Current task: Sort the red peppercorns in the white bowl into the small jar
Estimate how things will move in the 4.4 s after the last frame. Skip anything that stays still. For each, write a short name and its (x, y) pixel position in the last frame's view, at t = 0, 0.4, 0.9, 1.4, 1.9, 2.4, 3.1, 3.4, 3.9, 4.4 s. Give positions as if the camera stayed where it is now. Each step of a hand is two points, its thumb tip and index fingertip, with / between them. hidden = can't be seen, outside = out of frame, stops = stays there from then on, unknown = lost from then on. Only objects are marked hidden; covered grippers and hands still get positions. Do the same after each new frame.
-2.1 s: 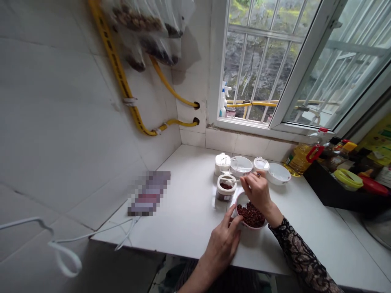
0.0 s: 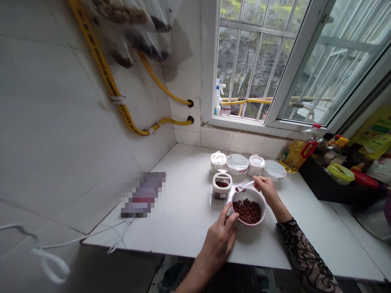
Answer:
small white plastic spoon: (244, 186) (230, 180) (246, 192) (245, 196) (246, 195) (245, 186) (246, 185) (244, 195) stops
right hand: (252, 174)/(256, 187) (237, 174)/(240, 184) (252, 182)/(259, 194) (253, 182)/(258, 194) (253, 182)/(259, 194) (253, 174)/(258, 186) (255, 173)/(261, 186) (250, 186)/(258, 197) (253, 183)/(260, 196) (253, 184)/(258, 196)

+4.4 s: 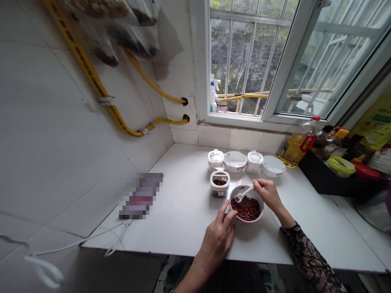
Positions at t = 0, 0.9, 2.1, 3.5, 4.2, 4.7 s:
small white plastic spoon: (244, 194) (244, 192) (243, 192) (244, 191) (232, 176) (243, 189)
right hand: (252, 181)/(257, 193) (253, 179)/(259, 192) (249, 181)/(257, 192) (251, 178)/(257, 190) (243, 169)/(246, 180) (248, 179)/(256, 189)

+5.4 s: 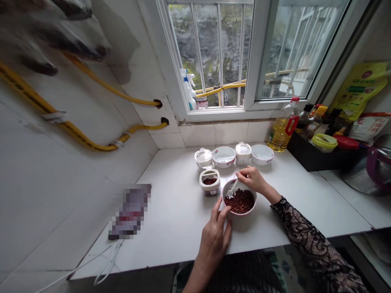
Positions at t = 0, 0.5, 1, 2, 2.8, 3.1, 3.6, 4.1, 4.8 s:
small white plastic spoon: (233, 188) (236, 185) (235, 187) (224, 170) (235, 184) stops
right hand: (235, 173)/(245, 182) (238, 171)/(248, 180) (237, 173)/(248, 181) (232, 158)/(237, 170) (237, 173)/(246, 182) (236, 174)/(247, 181) (239, 171)/(245, 181) (236, 175)/(246, 183) (237, 170)/(245, 180)

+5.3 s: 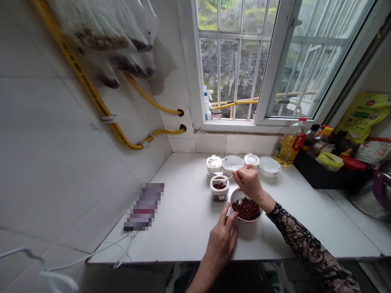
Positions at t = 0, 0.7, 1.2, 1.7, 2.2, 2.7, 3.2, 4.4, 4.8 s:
small white plastic spoon: (228, 179) (242, 195) (244, 193) (244, 194) (242, 194) (235, 175) (239, 182) (241, 194) (241, 192)
right hand: (234, 170)/(239, 181) (245, 184)/(253, 195) (250, 179)/(257, 192) (249, 180)/(257, 193) (249, 179)/(256, 193) (245, 167)/(246, 178) (246, 171)/(252, 182) (246, 181)/(257, 189) (245, 178)/(254, 189)

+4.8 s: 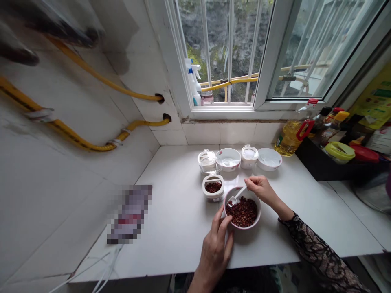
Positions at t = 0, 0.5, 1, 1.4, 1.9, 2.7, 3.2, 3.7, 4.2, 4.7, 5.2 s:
small white plastic spoon: (238, 195) (226, 183) (240, 194) (238, 197) (239, 196) (239, 196) (239, 197) (230, 174) (240, 187) (239, 195) (239, 195)
right hand: (243, 178)/(253, 190) (235, 180)/(236, 186) (245, 181)/(254, 192) (244, 182)/(253, 193) (244, 181)/(256, 190) (244, 182)/(255, 191) (242, 182)/(249, 193) (239, 167)/(241, 178) (247, 175)/(254, 187) (245, 182)/(254, 194) (247, 180)/(253, 191)

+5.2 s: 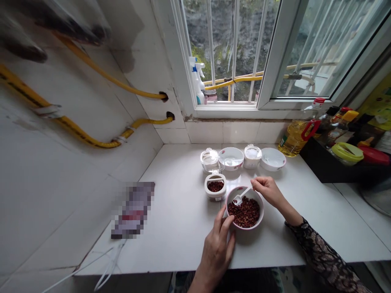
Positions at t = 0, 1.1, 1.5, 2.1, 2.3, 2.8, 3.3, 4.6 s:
small white plastic spoon: (242, 195) (229, 179) (242, 193) stops
right hand: (250, 180)/(256, 191) (238, 174)/(243, 185) (246, 182)/(253, 193) (249, 180)/(257, 191) (247, 182)/(255, 193) (249, 180)/(257, 192) (250, 179)/(256, 189) (244, 184)/(253, 196)

